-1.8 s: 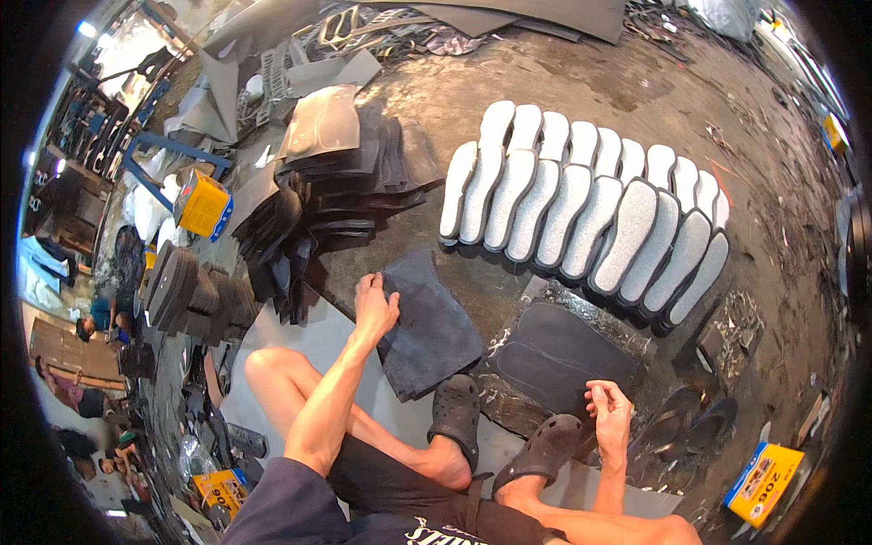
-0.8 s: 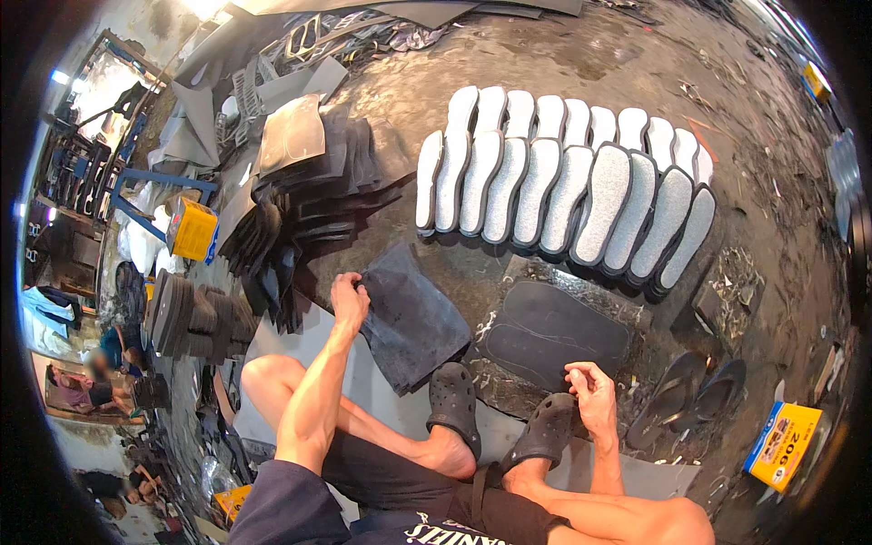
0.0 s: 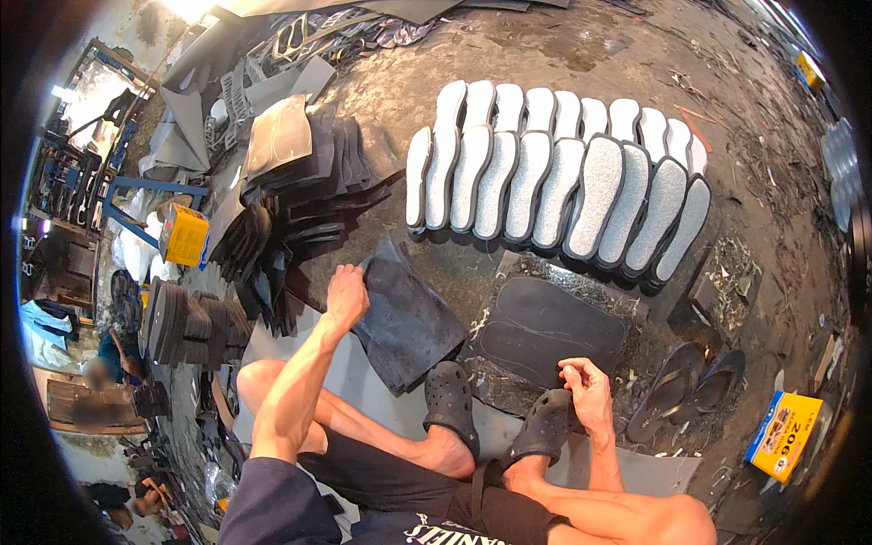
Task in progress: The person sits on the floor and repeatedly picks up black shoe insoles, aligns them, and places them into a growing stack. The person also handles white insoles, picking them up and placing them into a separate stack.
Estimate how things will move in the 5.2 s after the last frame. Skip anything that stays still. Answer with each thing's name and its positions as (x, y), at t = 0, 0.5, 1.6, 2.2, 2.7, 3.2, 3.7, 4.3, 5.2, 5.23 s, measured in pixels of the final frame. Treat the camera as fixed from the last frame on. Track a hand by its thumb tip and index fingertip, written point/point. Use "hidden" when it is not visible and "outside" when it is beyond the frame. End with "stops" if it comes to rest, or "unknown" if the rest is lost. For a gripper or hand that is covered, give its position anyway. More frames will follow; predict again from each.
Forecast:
dark rectangular rubber sheet: (405, 317) (424, 331) (569, 333) (567, 332) (570, 332) (570, 332) (570, 332) (574, 308) (576, 323) (576, 323)
black insole with white underside: (594, 196) (594, 196) (594, 196) (594, 196) (589, 190) (556, 131) (642, 259) (728, 257) (557, 354) (556, 356)
left hand: (362, 284)/(359, 281) (431, 375)/(426, 369) (501, 337)/(513, 328) (498, 341)/(502, 327) (588, 261)/(559, 211) (564, 203)/(561, 179) (523, 384)/(556, 350) (550, 284)/(548, 292) (497, 337)/(489, 325) (496, 338)/(489, 326)
right hand: (565, 367)/(561, 366) (559, 367)/(557, 365) (622, 331)/(643, 312) (625, 335)/(640, 322) (616, 265)/(613, 254) (628, 237)/(620, 245) (677, 333)/(675, 312) (720, 347)/(720, 320) (608, 374)/(618, 362) (607, 376)/(617, 363)

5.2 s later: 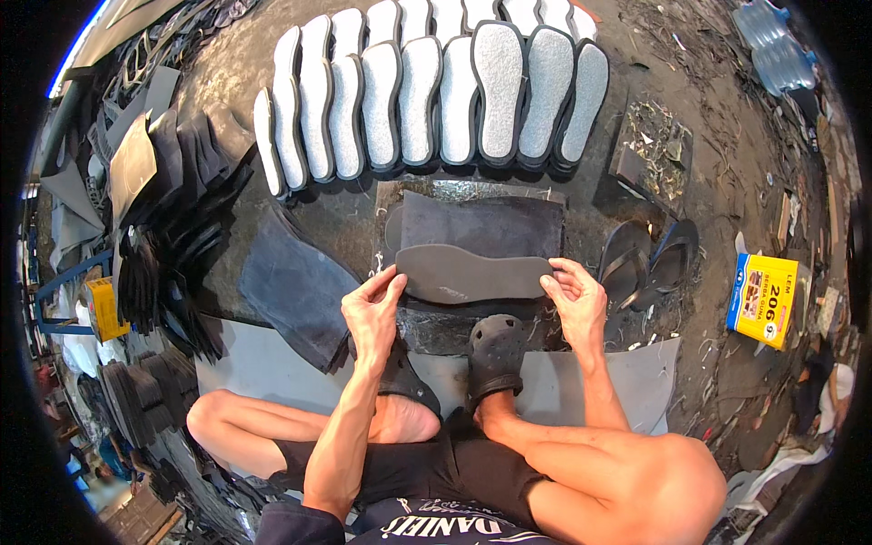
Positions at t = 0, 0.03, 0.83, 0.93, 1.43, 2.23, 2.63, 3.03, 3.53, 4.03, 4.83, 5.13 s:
dark rectangular rubber sheet: (481, 237) (481, 237) (481, 237) (481, 237) (481, 237) (481, 237) (481, 237) (481, 237) (475, 234) (475, 216) stops
black insole with white underside: (480, 11) (480, 11) (480, 11) (480, 11) (480, 11) outside (505, 61) (518, 323) (511, 359) (502, 266) (482, 230) (481, 229)
left hand: (403, 277)/(393, 266) (403, 278)/(393, 268) (410, 274)/(399, 264) (410, 273)/(399, 264) (420, 270)/(431, 259) outside (420, 73)/(446, 92) (399, 233)/(407, 192) (407, 272)/(430, 252) (421, 255)/(411, 229) (414, 230)/(400, 221) (414, 230)/(401, 221)
right hand: (543, 279)/(551, 262) (543, 280)/(551, 263) (544, 278)/(552, 263) (545, 276)/(557, 265) (494, 226)/(502, 184) (473, 175)/(468, 135) (592, 135)/(601, 108) (586, 287)/(579, 263) (574, 309)/(566, 287) (575, 263)/(576, 241) (548, 233)/(560, 211) (545, 233)/(558, 213)

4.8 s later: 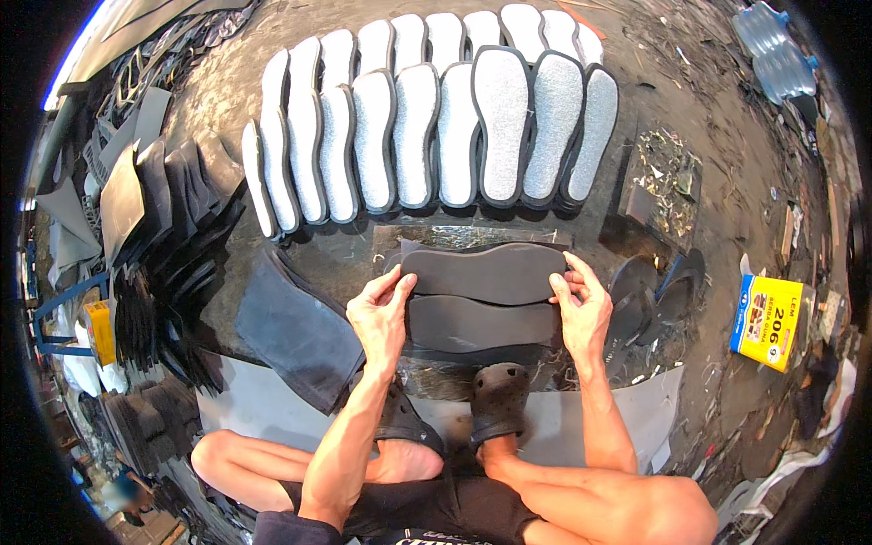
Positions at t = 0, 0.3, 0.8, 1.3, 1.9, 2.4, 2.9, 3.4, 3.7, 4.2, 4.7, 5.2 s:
dark rectangular rubber sheet: (484, 297) (484, 297) (483, 308) (384, 378) (106, 318) (95, 283) stops
black insole with white underside: (482, 324) (482, 324) (485, 327) (427, 381) hidden hidden hidden hidden hidden hidden hidden hidden
black insole with white underside: (484, 274) (482, 273) (489, 274) (441, 309) hidden hidden hidden hidden hidden hidden hidden hidden
dark rectangular rubber sheet: (297, 328) (297, 328) (297, 328) (297, 328) (297, 328) (297, 328) (296, 334) (334, 418) (499, 433) (479, 306) (490, 336) (490, 336)
left hand: (412, 278)/(399, 266) (413, 277)/(399, 266) (421, 280)/(402, 278) (336, 345)/(324, 327) (143, 320)/(133, 308) (264, 309)/(250, 299) (260, 306)/(252, 302) (408, 431)/(390, 440) (481, 490)/(450, 490) (417, 311)/(391, 308) (416, 321)/(391, 296) (419, 333)/(387, 305)
right hand: (553, 277)/(565, 253) (549, 277)/(562, 255) (553, 276)/(574, 254) (540, 276)/(541, 261) (510, 308)/(507, 303) (503, 319)/(500, 313) (499, 327)/(497, 320) (517, 322)/(505, 320) (536, 332)/(503, 317) (546, 287)/(568, 250) (474, 115)/(540, 69) (466, 104)/(527, 48)

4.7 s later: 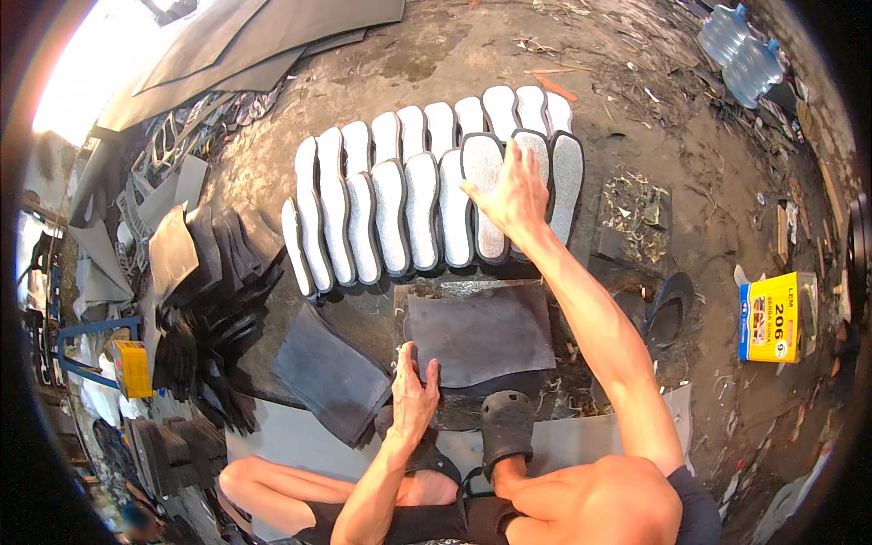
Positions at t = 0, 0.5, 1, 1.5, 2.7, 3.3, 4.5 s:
black insole with white underside: (485, 195) (485, 195) (485, 195) (481, 197) (474, 354) (532, 254) (482, 353)
left hand: (433, 363)/(412, 343) (437, 375)/(409, 352) (431, 368)/(414, 341) (445, 337)/(426, 300) (395, 342)/(405, 333) (461, 391)/(464, 361) (421, 361)/(414, 351)
right hand: (468, 190)/(517, 145) (463, 181)/(506, 128) (460, 185)/(507, 146) (478, 170)/(504, 147) (555, 315)/(545, 316) (617, 284)/(606, 265) (552, 334)/(551, 319)

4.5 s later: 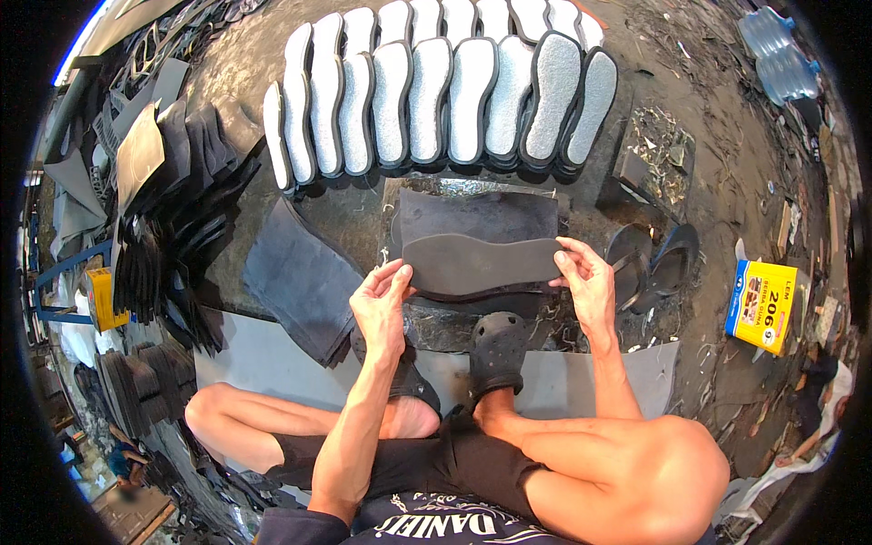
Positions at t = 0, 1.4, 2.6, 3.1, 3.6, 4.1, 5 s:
black insole with white underside: (530, 16) (530, 16) (527, 15) outside (492, 238) (482, 225) (560, 309)
left hand: (408, 269)/(399, 258) (415, 274)/(400, 274) (545, 184)/(558, 137) (545, 145)/(542, 115) (412, 243)/(413, 230) (407, 228)/(398, 217) (409, 268)/(416, 260)
right hand: (557, 255)/(556, 239) (543, 237)/(573, 197) (504, 37)/(546, 20) outside (563, 254)/(560, 216) (554, 235)/(562, 209) (611, 273)/(612, 245)

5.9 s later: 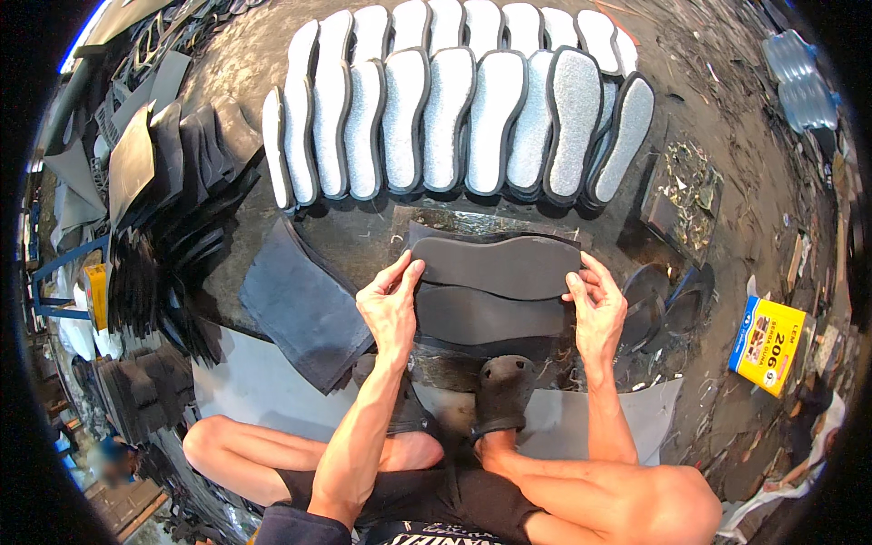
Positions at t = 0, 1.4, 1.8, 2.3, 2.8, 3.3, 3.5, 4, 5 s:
dark rectangular rubber sheet: (493, 289) (507, 305) (111, 259) (109, 250) stops
black insole with white underside: (490, 317) (494, 343) hidden hidden hidden hidden hidden hidden hidden
black insole with white underside: (496, 266) (517, 288) hidden hidden hidden hidden hidden hidden hidden
dark rectangular rubber sheet: (302, 302) (302, 302) (302, 302) (302, 302) (308, 308) (384, 423) (482, 277) (496, 284) (496, 284)
black insole with white underside: (572, 124) (572, 124) (572, 124) (572, 124) (572, 124) (572, 124) (572, 124) (572, 124) (639, 290)
left hand: (421, 264)/(407, 251) (438, 312)/(425, 275) (90, 344)/(72, 338) (231, 270)/(223, 247) (278, 284)/(271, 285) (366, 431)/(348, 438) (388, 313)/(373, 289) (422, 303)/(419, 285) (487, 281)/(490, 262)
right hand: (569, 276)/(580, 255) (599, 293)/(603, 271) (551, 253)/(541, 261) (526, 288)/(517, 295) (497, 310)/(490, 312) (546, 320)/(511, 302) (570, 302)/(572, 267) (569, 280)/(592, 256) (653, 331)/(725, 287)

